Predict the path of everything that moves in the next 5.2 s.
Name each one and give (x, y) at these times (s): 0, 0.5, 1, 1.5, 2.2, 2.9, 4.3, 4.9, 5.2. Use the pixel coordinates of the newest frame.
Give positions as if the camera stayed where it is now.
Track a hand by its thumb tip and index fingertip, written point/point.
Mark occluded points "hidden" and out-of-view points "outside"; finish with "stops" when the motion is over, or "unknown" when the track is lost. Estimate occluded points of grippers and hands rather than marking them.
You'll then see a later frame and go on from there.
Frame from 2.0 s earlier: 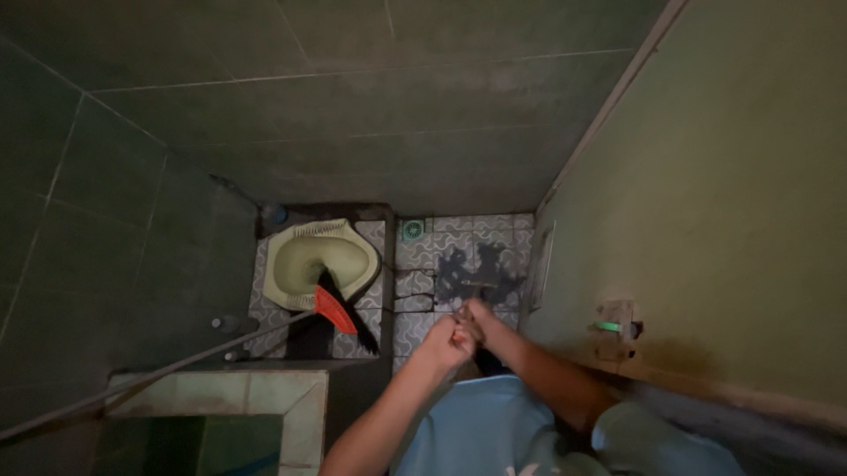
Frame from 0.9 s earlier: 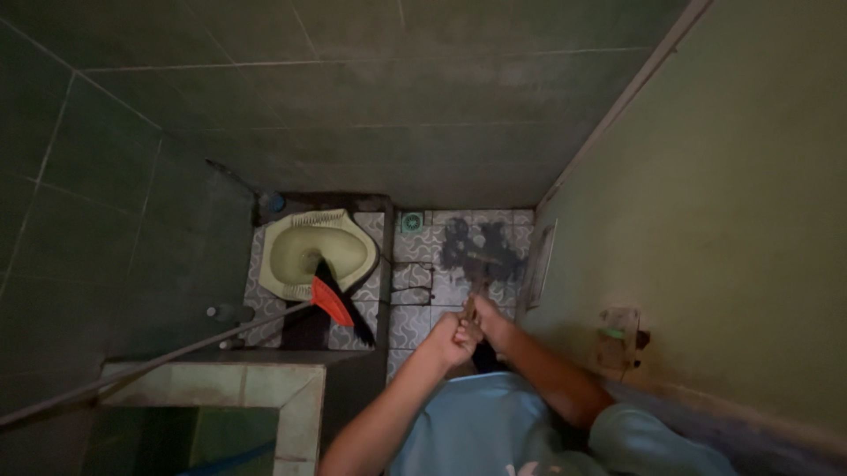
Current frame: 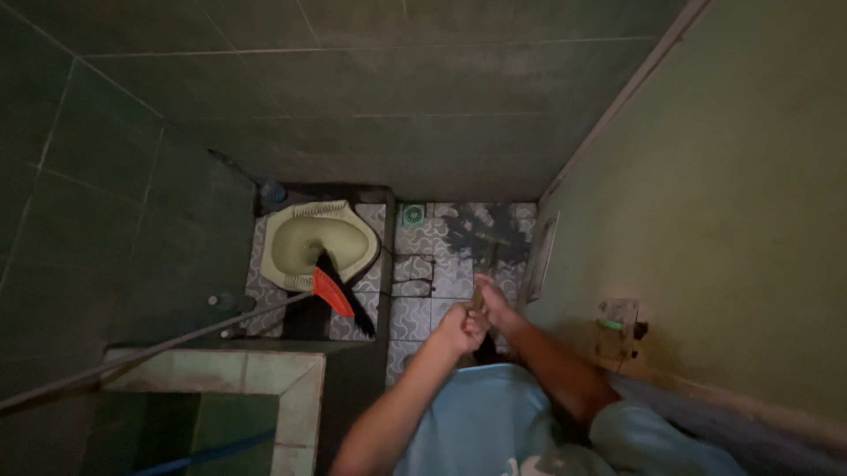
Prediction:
wooden-handled mop with grey cloth head: (488, 257) (488, 252) (479, 264) (491, 255) (484, 264) (485, 258) (475, 258) (464, 256) (465, 261)
left hand: (478, 300)/(478, 307) (477, 291)/(478, 296) (472, 306)/(474, 312) (483, 299)/(484, 306) (479, 303)/(477, 311) (459, 304)/(454, 313) (447, 307)/(455, 315) (439, 307)/(445, 313) (431, 317)/(435, 322)
right hand: (477, 273)/(473, 266) (473, 271)/(467, 265) (471, 282)/(464, 280) (481, 267)/(478, 263) (476, 280)/(471, 279) (464, 305)/(459, 290) (454, 319)/(450, 293) (448, 313)/(440, 297) (445, 314)/(439, 307)

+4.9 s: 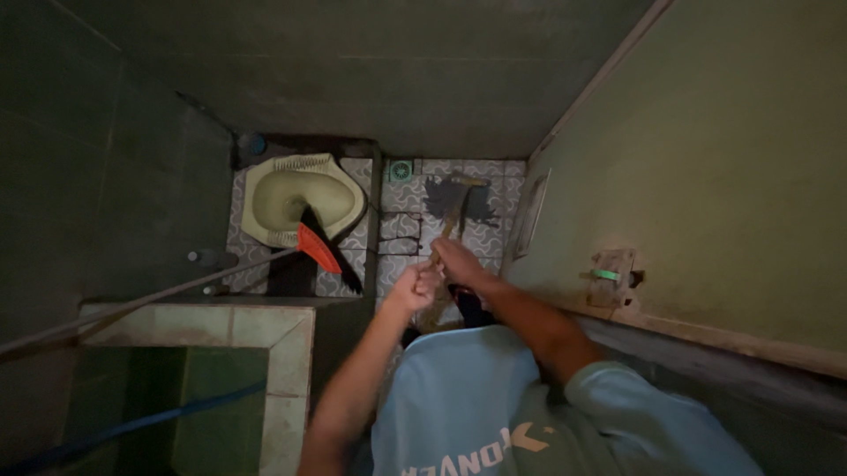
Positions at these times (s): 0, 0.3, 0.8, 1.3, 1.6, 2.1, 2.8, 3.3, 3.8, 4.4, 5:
wooden-handled mop with grey cloth head: (458, 208) (459, 212) (466, 200) (472, 204) (473, 205) (487, 198) (504, 189) (484, 209) stops
left hand: (432, 260)/(438, 265) (424, 269)/(428, 274) (440, 264)/(444, 269) (445, 261)/(450, 265) (447, 258)/(452, 265) (478, 243)/(480, 250) (479, 252)/(483, 259) (442, 256)/(449, 261) (467, 258)/(469, 264) (464, 253)/(467, 260) (467, 263)/(470, 269)
right hand: (441, 265)/(433, 249) (437, 267)/(432, 260) (446, 268)/(441, 252) (453, 267)/(447, 249) (458, 266)/(452, 247) (474, 254)/(473, 232) (480, 258)/(476, 236) (456, 263)/(449, 247) (466, 264)/(465, 247) stops

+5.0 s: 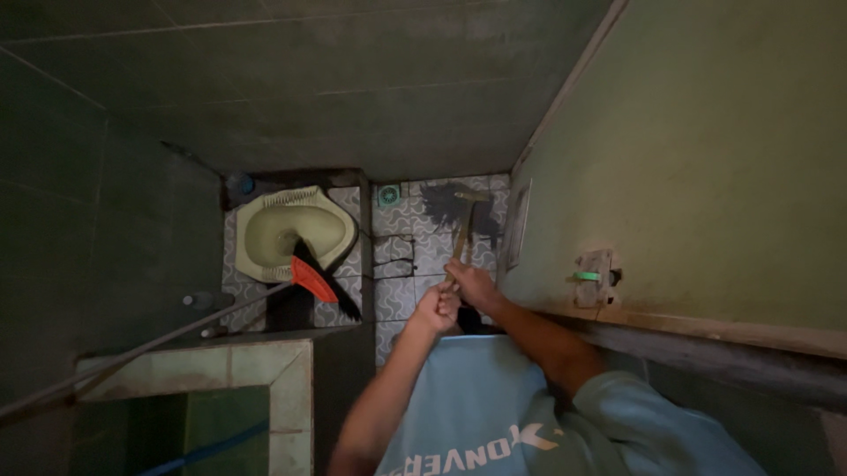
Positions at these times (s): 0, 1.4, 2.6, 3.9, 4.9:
wooden-handled mop with grey cloth head: (466, 219) (442, 243) (466, 219) (471, 220) (456, 220)
left hand: (452, 278)/(456, 284) (422, 260)/(416, 268) (448, 276)/(449, 282) (438, 255)/(435, 263) (436, 290)/(432, 306)
right hand: (453, 282)/(448, 269) (427, 274)/(420, 254) (453, 279)/(446, 271) (449, 262)/(441, 250) (437, 293)/(439, 280)

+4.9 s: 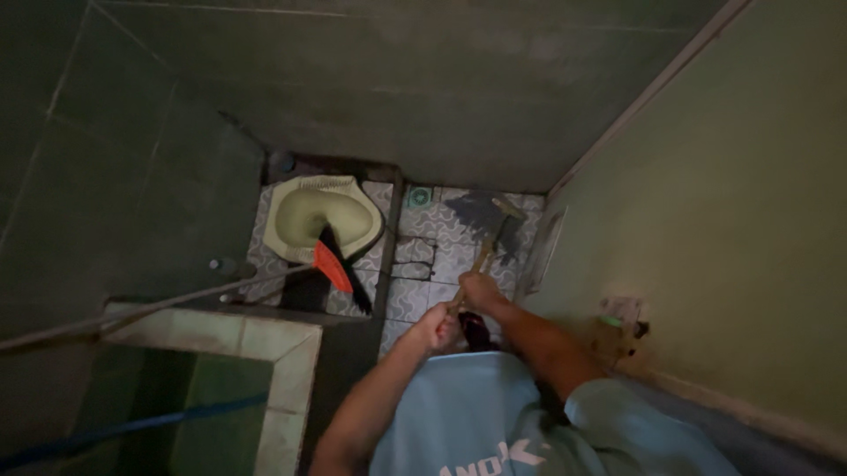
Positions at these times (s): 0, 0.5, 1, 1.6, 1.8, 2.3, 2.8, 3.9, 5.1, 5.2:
wooden-handled mop with grey cloth head: (492, 234) (477, 241) (477, 239) (485, 250) (458, 246) (453, 233) (467, 237) (477, 227) (466, 217) (467, 221)
left hand: (459, 299)/(452, 314) (403, 302)/(415, 309) (423, 301)/(430, 307) (429, 305)/(427, 311) (404, 306)/(416, 308) (429, 289)/(439, 288) (451, 287)/(454, 294) (438, 275)/(434, 283) stops
right hand: (459, 302)/(464, 290) (431, 292)/(428, 285) (435, 293)/(435, 286) (448, 293)/(446, 279) (429, 294)/(425, 287) (446, 277)/(436, 268) (455, 293)/(451, 272) (456, 274)/(446, 262) (439, 272)/(438, 255) (441, 273)/(441, 256)

